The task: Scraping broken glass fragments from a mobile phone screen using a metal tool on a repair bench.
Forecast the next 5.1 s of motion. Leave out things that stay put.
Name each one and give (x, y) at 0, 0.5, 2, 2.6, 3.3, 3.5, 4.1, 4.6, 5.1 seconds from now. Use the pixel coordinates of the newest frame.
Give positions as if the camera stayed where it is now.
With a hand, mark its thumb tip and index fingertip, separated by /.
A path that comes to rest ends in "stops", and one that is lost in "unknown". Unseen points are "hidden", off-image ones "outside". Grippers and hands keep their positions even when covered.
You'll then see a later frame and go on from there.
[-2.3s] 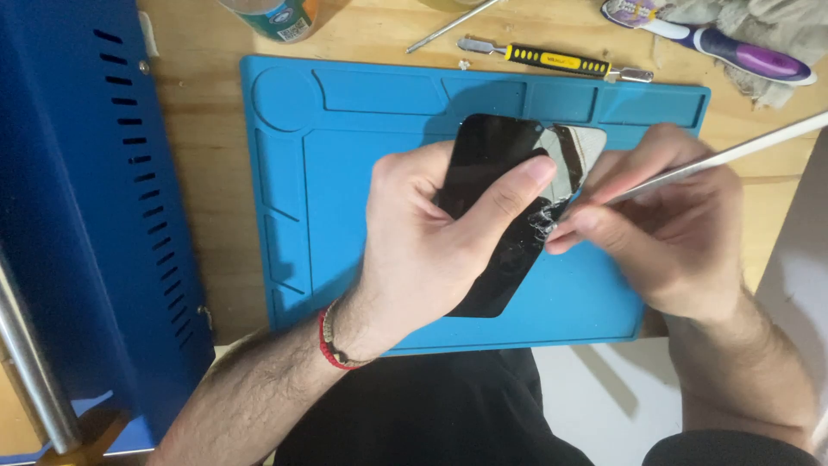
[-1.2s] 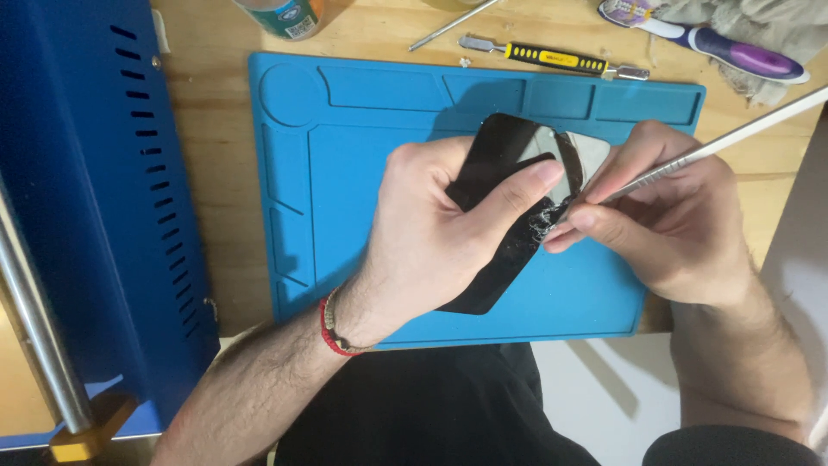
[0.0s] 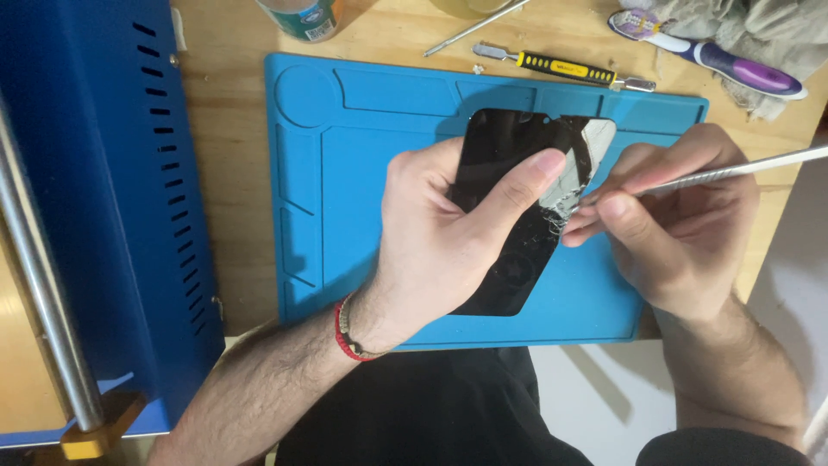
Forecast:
cracked black phone screen: (517, 210) (518, 211) (516, 211) (514, 210) (510, 204) (509, 208) (498, 205) (512, 201) (498, 195)
long silver metal scalpel: (709, 176) (713, 172) (705, 155) (724, 158) (720, 198) (680, 251) (715, 240) (728, 201) outside
left hand: (553, 158)/(499, 218) (544, 162)/(502, 220) (547, 154)/(493, 217) (548, 153)/(504, 217) (539, 144)/(495, 206) (539, 140)/(515, 186) (522, 125)/(439, 185) (547, 153)/(504, 208) (538, 140)/(499, 184)
right hand: (614, 202)/(638, 185) (600, 193)/(624, 187) (604, 187)/(614, 180) (629, 189)/(635, 181) (618, 189)/(627, 192) (598, 223)/(615, 217) (651, 216)/(669, 214) (604, 206)/(619, 195) outside

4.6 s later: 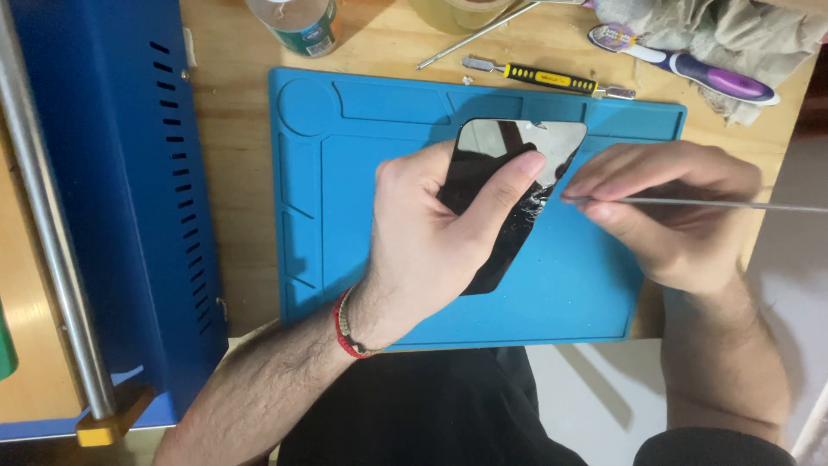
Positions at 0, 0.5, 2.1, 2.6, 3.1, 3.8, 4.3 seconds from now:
cracked black phone screen: (499, 205) (487, 199) (493, 210) (493, 217) (481, 209) (484, 196) (490, 197)
long silver metal scalpel: (699, 203) outside hidden hidden hidden (674, 147) (668, 160)
left hand: (529, 160)/(492, 211) (522, 148)/(488, 189) (528, 158)/(469, 212) (530, 167)/(460, 221) (512, 156)/(474, 204) (513, 141)/(455, 196) (514, 144)/(468, 199)
right hand: (588, 209)/(601, 199) outside unknown

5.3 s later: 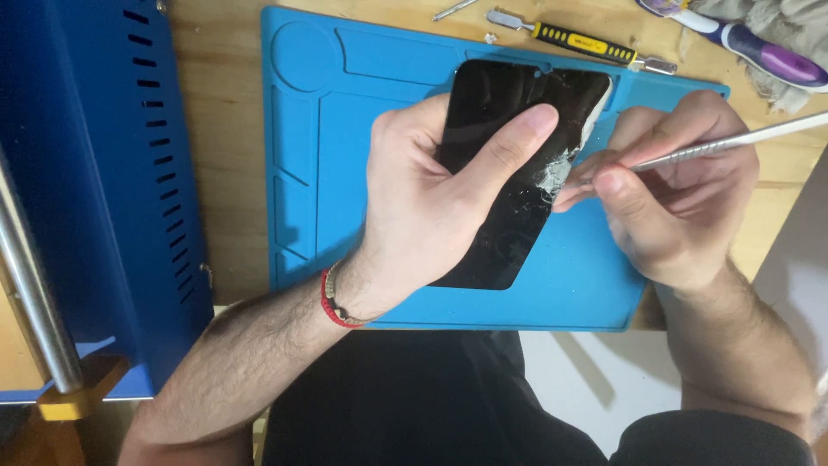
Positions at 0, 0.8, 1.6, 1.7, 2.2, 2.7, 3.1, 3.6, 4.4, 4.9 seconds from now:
cracked black phone screen: (503, 175) (502, 175) (501, 177) (502, 178) (506, 183) (504, 184) (507, 197) (499, 182) (499, 174) (500, 175)
long silver metal scalpel: (705, 150) (699, 129) (713, 128) (710, 129) (714, 123) (711, 126) (686, 126) (696, 127) (714, 128) (716, 144)
left hand: (542, 113)/(489, 170) (547, 120)/(485, 171) (550, 121)/(472, 176) (550, 123)/(474, 175) (554, 127)/(476, 179) (554, 128)/(485, 182) (562, 148)/(492, 197) (554, 128)/(470, 179) (549, 115)/(489, 168) (549, 114)/(466, 171)
right hand: (605, 170)/(631, 156) (583, 172)/(611, 159) (596, 164)/(619, 153) (591, 168)/(620, 154) (592, 170)/(615, 156) (583, 175)/(612, 163) (575, 199)/(599, 181) (593, 174)/(613, 155) (606, 161)/(630, 144) (594, 179)/(626, 160)

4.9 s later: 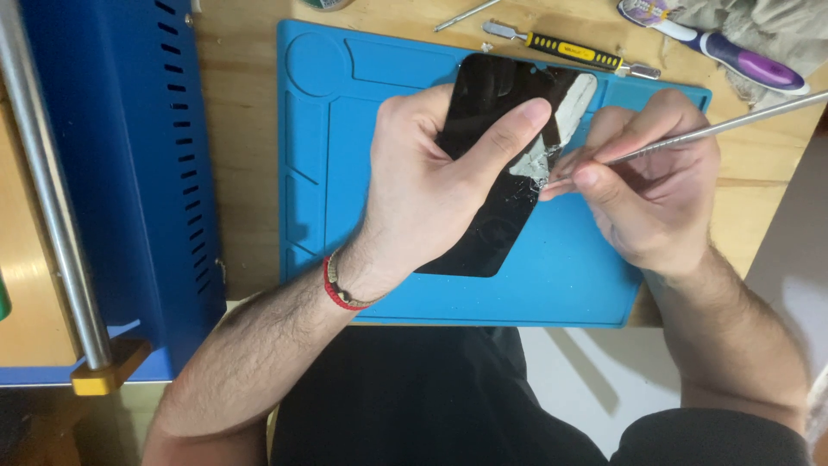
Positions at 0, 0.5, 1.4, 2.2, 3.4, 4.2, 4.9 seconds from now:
long silver metal scalpel: (692, 136) (693, 134) (689, 142) (690, 142) (700, 130) (690, 130) (678, 147)
left hand: (538, 108)/(465, 162) (534, 106)/(457, 160) (533, 105)/(456, 161) (535, 105)/(458, 161) (531, 103)/(495, 154) (521, 91)/(446, 155) (523, 92)/(446, 158)
right hand: (584, 172)/(612, 153) (589, 165)/(616, 146) (592, 175)/(621, 158) (592, 165)/(621, 149) (603, 175)/(628, 156) (582, 175)/(605, 156) (569, 183)/(599, 164)

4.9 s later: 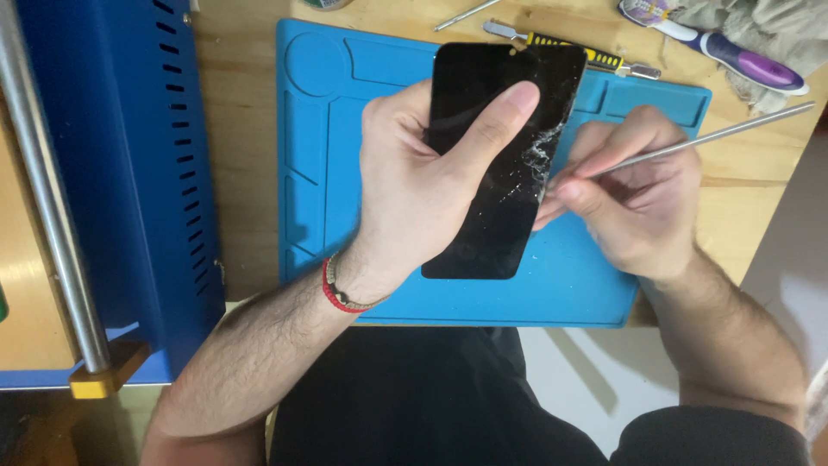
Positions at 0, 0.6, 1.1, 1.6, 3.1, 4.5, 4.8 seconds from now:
cracked black phone screen: (492, 160) (495, 165) (496, 163) (496, 161) (516, 169) (529, 177) (539, 178)
long silver metal scalpel: (679, 148) (690, 138) (692, 135) (685, 138) (720, 136) (703, 141) (696, 145)
left hand: (526, 93)/(448, 159) (530, 98)/(461, 161) (534, 100)/(471, 160) (530, 104)/(480, 165) (549, 116)/(484, 176) (539, 142)/(529, 178) (551, 155)/(520, 207)
right hand: (570, 184)/(600, 165) (595, 165)/(619, 149) (601, 161)/(627, 145) (597, 162)/(622, 147) (659, 139)/(676, 127) (634, 140)/(635, 149) (633, 145)/(643, 147)

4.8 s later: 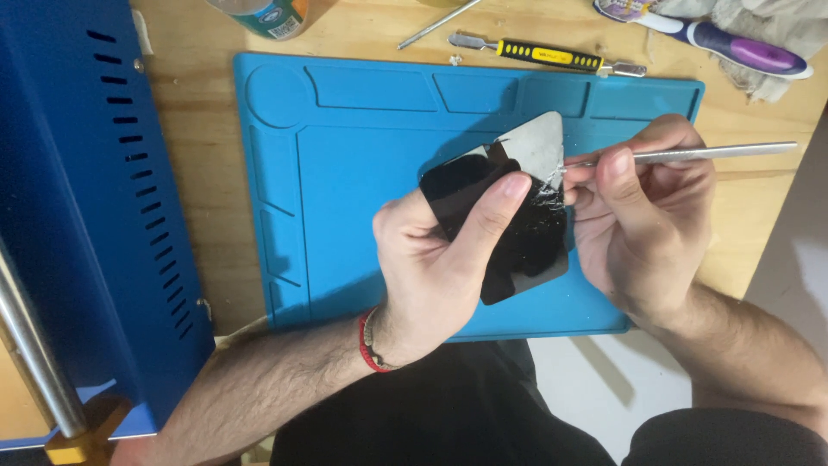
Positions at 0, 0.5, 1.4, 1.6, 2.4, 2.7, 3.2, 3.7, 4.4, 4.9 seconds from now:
cracked black phone screen: (508, 207) (514, 208) (511, 205) (513, 205) (523, 213) (523, 214) (452, 181) (472, 201) (452, 187) (456, 187)
long silver metal scalpel: (679, 155) (670, 156) (641, 142) (640, 141) (648, 138) (680, 138) (691, 93) (665, 145) (592, 242) (590, 222)
left hand: (517, 184)/(492, 237) (523, 188)/(465, 249) (517, 168)/(470, 224) (518, 166)/(458, 228) (524, 163)/(466, 225) (524, 165)/(466, 223) (435, 113)/(437, 95) (477, 130)/(451, 175) (443, 110)/(440, 115) (447, 112)/(447, 111)
right hand: (613, 158)/(624, 159) (611, 153)/(623, 155) (597, 136)/(599, 158) (596, 135)/(601, 159) (598, 133)/(597, 151) (619, 129)/(621, 137) (580, 108)/(593, 111) (560, 121)/(577, 115) (541, 183)/(556, 181) (552, 182)/(544, 170)

